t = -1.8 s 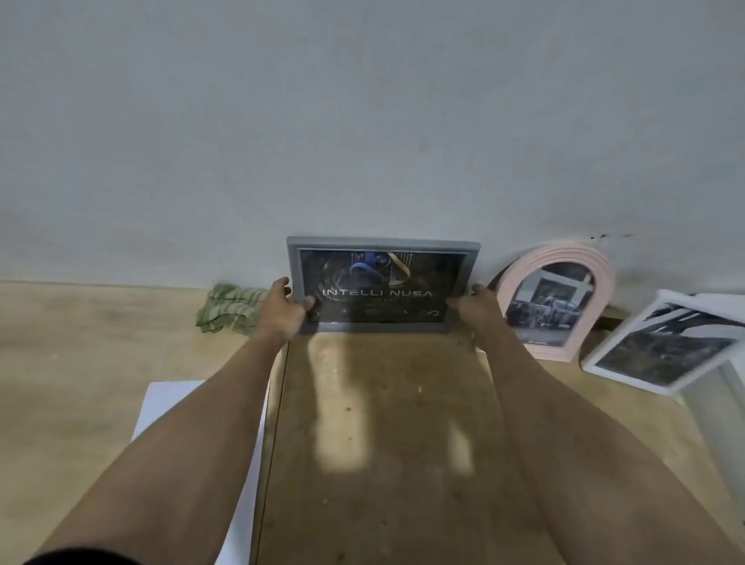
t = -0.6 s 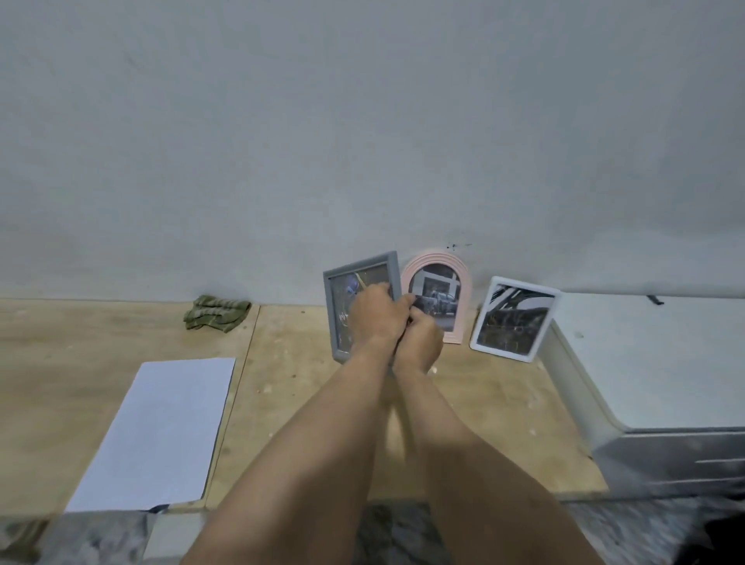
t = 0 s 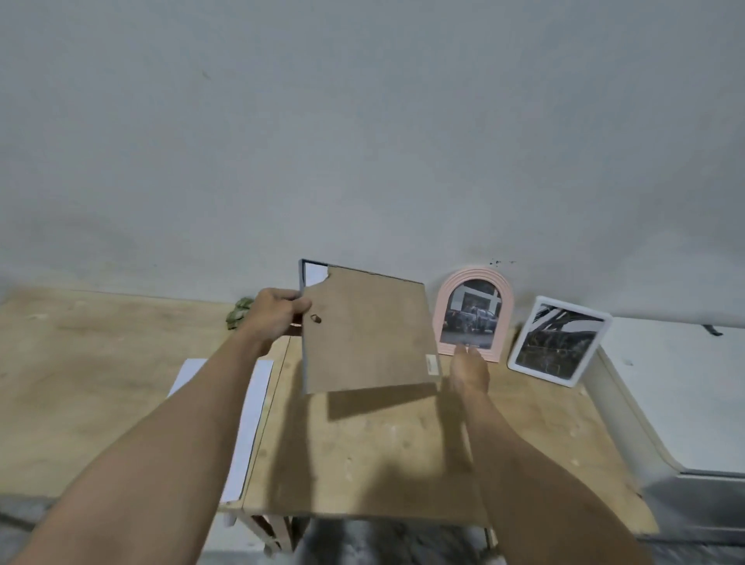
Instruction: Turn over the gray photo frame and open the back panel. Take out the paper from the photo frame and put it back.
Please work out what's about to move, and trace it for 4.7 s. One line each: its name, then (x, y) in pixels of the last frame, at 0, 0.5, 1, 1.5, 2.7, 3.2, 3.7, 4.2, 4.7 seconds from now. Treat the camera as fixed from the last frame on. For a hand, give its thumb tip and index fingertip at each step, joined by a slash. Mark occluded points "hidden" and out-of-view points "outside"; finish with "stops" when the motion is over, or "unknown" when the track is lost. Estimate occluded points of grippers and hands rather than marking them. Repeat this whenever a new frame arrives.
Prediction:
gray photo frame: (368, 328) (361, 415) (356, 435) stops
brown back panel: (368, 331) (362, 417) (356, 437) (358, 440) (394, 408) (501, 434) (519, 444) stops
paper with dark logo print and white back: (314, 274) (304, 374) (305, 403) (313, 401) (316, 451) (316, 451) (316, 451) (316, 451) (360, 456)
left hand: (307, 306)/(315, 311) (290, 393)/(296, 399) (304, 397)/(301, 397) (334, 374)/(310, 385) (336, 356)/(334, 369) (426, 432)/(434, 397) (456, 428)/(452, 425) (390, 413)/(382, 407) (315, 414)/(299, 404)
right hand: (464, 349)/(456, 354) (442, 427)/(435, 434) (430, 455)/(424, 445) (384, 482)/(435, 446) (472, 421)/(465, 421) (587, 448)/(578, 447) (602, 470)/(594, 471) (483, 432)/(488, 438) (427, 432)/(427, 428)

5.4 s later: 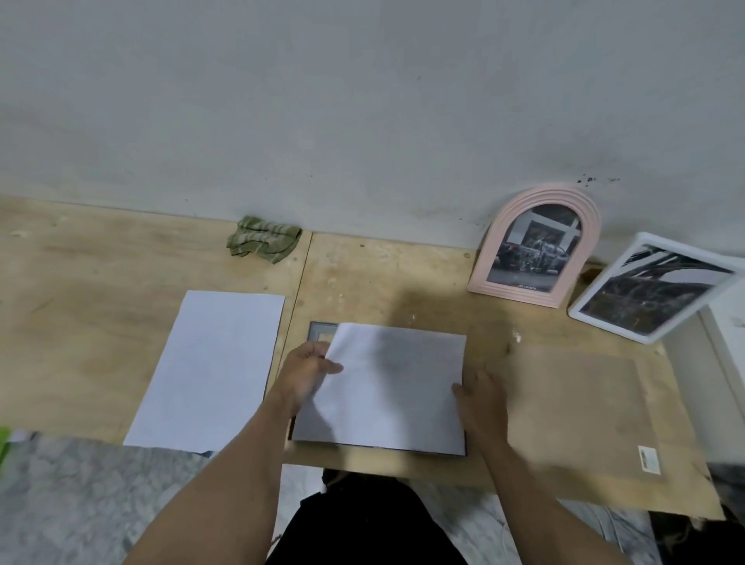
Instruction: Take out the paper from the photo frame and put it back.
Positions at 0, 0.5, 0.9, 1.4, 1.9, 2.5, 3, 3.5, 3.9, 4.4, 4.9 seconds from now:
paper with dark logo print and white back: (388, 388) (338, 340) (204, 324) (111, 339) (99, 338) (91, 340) stops
white paper with blue logo print: (212, 368) (212, 368) (212, 368) (212, 368) (212, 368) (226, 380) (215, 375) (312, 364) (375, 400) (384, 384) (383, 385)
left hand: (339, 375)/(332, 360) (254, 369)/(255, 359) (103, 382)/(100, 385) (23, 400)/(18, 396) (54, 416)/(45, 432) (160, 449)/(160, 458) (119, 447)/(123, 441) (222, 387)/(215, 388) (291, 383)/(287, 374) (310, 364)/(308, 358) (306, 362)/(310, 355)
right hand: (455, 386)/(462, 386) (391, 327)/(391, 328) (232, 275)/(241, 275) (114, 268)/(108, 263) (156, 280)/(158, 274) (235, 314)/(244, 303) (244, 304)/(244, 301) (378, 330)/(374, 334) (454, 396)/(454, 400) (462, 382)/(464, 385) (458, 376)/(461, 384)

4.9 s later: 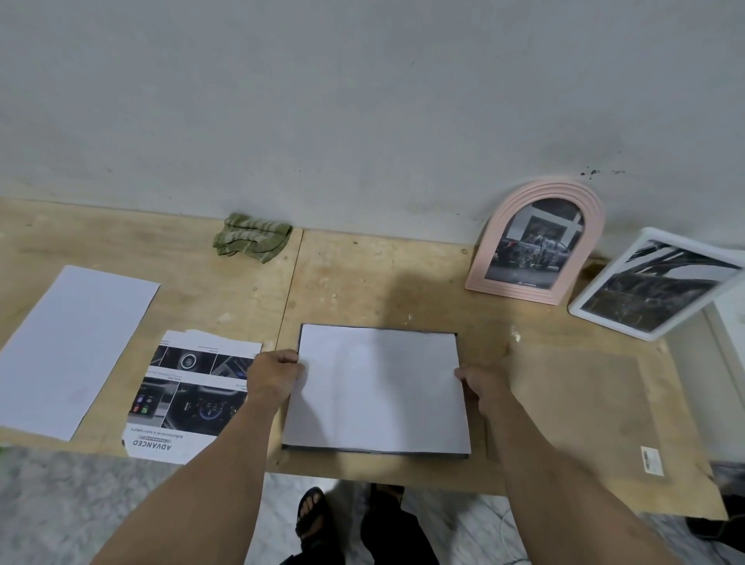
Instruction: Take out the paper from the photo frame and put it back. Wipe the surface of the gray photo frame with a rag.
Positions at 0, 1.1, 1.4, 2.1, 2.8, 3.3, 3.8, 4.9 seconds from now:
brown back panel: (575, 410) (575, 410) (583, 409) (416, 386) (374, 396) (377, 394) (368, 381) (379, 386)
white paper with blue logo print: (378, 389) (365, 407) (365, 407) (365, 407) (365, 407) (311, 340) (303, 330) (312, 336)
left hand: (298, 367)/(302, 360) (504, 391)/(495, 396) (506, 392)/(490, 395) (319, 387)/(326, 382) (290, 401)/(294, 392) (300, 405)/(296, 399) (294, 402)/(295, 386) (314, 421)/(311, 396)
right hand: (456, 379)/(459, 387) (614, 426)/(603, 432) (660, 440)/(657, 439) (509, 408)/(503, 401) (470, 425)/(462, 413) (464, 419)/(458, 412) (444, 422)/(449, 399) (409, 423)/(475, 422)

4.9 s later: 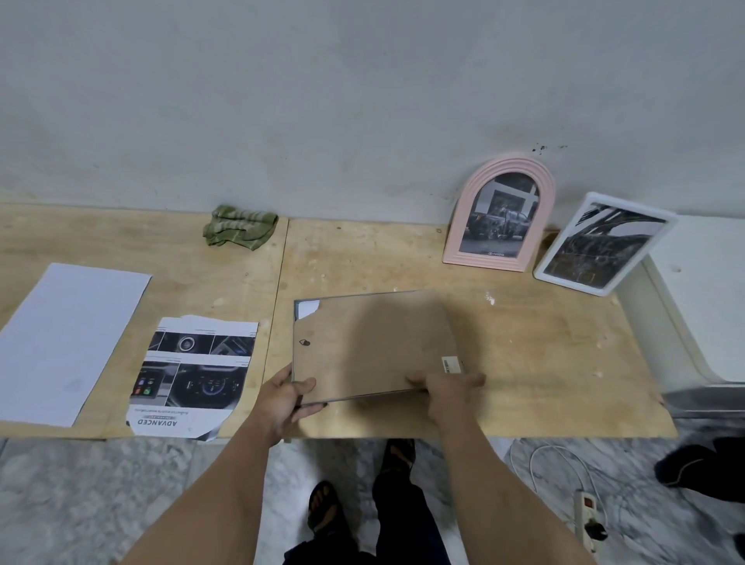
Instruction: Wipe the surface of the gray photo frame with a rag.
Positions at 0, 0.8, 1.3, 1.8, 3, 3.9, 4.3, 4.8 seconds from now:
gray photo frame: (372, 348) (373, 337) (339, 227) (319, 241) (222, 291) (203, 322) (219, 291) (228, 244)
brown back panel: (374, 346) (375, 334) (339, 227) hidden hidden hidden hidden hidden
white paper with blue logo print: (307, 309) (305, 298) (275, 238) (325, 236) (226, 292) (209, 328) (226, 294) (235, 244)
green striped rag: (240, 227) (240, 227) (240, 227) (240, 227) (240, 227) (226, 237) (191, 212) (187, 320)
left hand: (316, 383)/(310, 364) (312, 369)/(307, 354) (371, 189)/(367, 203) (267, 221)/(276, 227) (131, 300)/(131, 305) (122, 331)/(125, 336) (139, 293)/(145, 294) (125, 259)/(132, 252)
right hand: (403, 375)/(462, 374) (443, 356)/(444, 355) (392, 246)/(392, 246) (268, 292)/(275, 269) (317, 247)/(315, 258) (242, 231)/(234, 221) (202, 197)/(190, 193) (217, 321)/(176, 331)

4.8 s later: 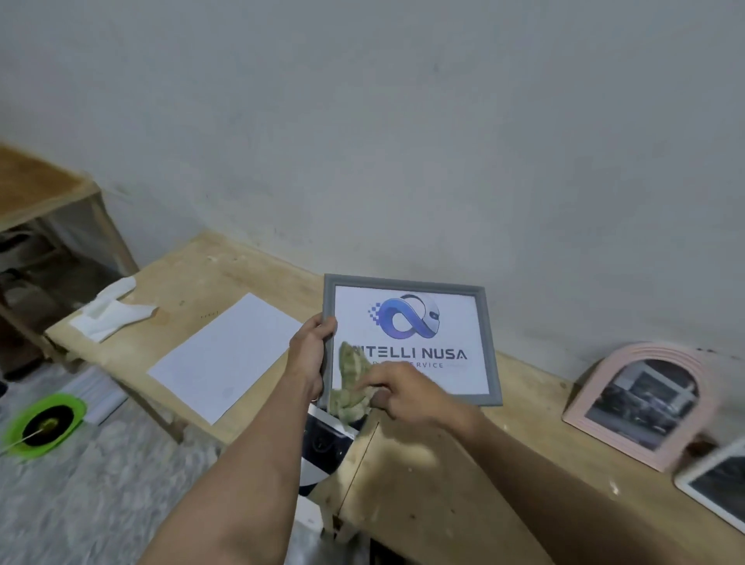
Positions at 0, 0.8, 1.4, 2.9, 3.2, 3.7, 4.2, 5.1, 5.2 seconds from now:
gray photo frame: (407, 339) (420, 300) (452, 281) (423, 276) (448, 288) (460, 287) (413, 300) (378, 259) (370, 274)
white paper with blue logo print: (409, 339) (420, 300) (452, 281) (423, 276) (447, 290) (463, 289) (410, 300) (378, 259) (370, 274)
green striped rag: (353, 384) (352, 353) (347, 282) (479, 316) (376, 355) (379, 243) (405, 203) (404, 303) (405, 346)
left hand: (338, 324)/(344, 320) (333, 276)/(339, 274) (324, 224)/(341, 250) (333, 232)/(330, 208) (356, 257)/(354, 237) (353, 246)/(353, 215) (313, 252)/(309, 227) (281, 234)/(277, 213) (279, 238)/(275, 216)
right hand: (382, 397)/(351, 392) (366, 386)/(340, 338) (358, 305)/(320, 290) (518, 357)/(491, 313) (412, 387)/(375, 351) (422, 272)/(381, 221) (460, 250)/(414, 190) (444, 320)/(403, 296) (438, 348)/(399, 334)

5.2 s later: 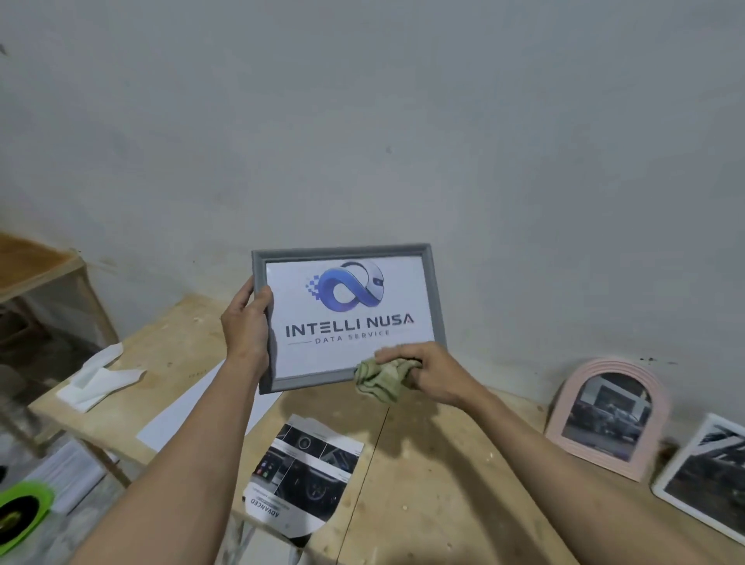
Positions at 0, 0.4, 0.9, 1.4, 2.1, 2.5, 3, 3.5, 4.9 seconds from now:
gray photo frame: (348, 316) (377, 321) (368, 326) (405, 327) (380, 318) (403, 311) (361, 311) (361, 315) (311, 335)
white paper with blue logo print: (348, 316) (377, 322) (368, 327) (408, 323) (380, 315) (407, 311) (358, 311) (357, 316) (311, 335)
green striped rag: (384, 377) (426, 267) (434, 382) (363, 347) (320, 366) (324, 268) (407, 286) (383, 298) (322, 376)
left hand: (269, 292)/(264, 274) (296, 290)/(292, 271) (295, 298)/(288, 283) (319, 307)/(321, 291) (293, 296)/(302, 302) (305, 290)/(305, 274) (267, 283)/(266, 272) (262, 290)/(266, 280) (242, 323)/(246, 329)
right hand: (412, 375)/(378, 365) (462, 283)/(430, 258) (467, 386)/(435, 371) (399, 348)/(360, 316) (364, 354)/(315, 340) (354, 283)/(322, 258) (437, 308)/(412, 272) (419, 303)/(395, 260) (348, 371)/(319, 361)

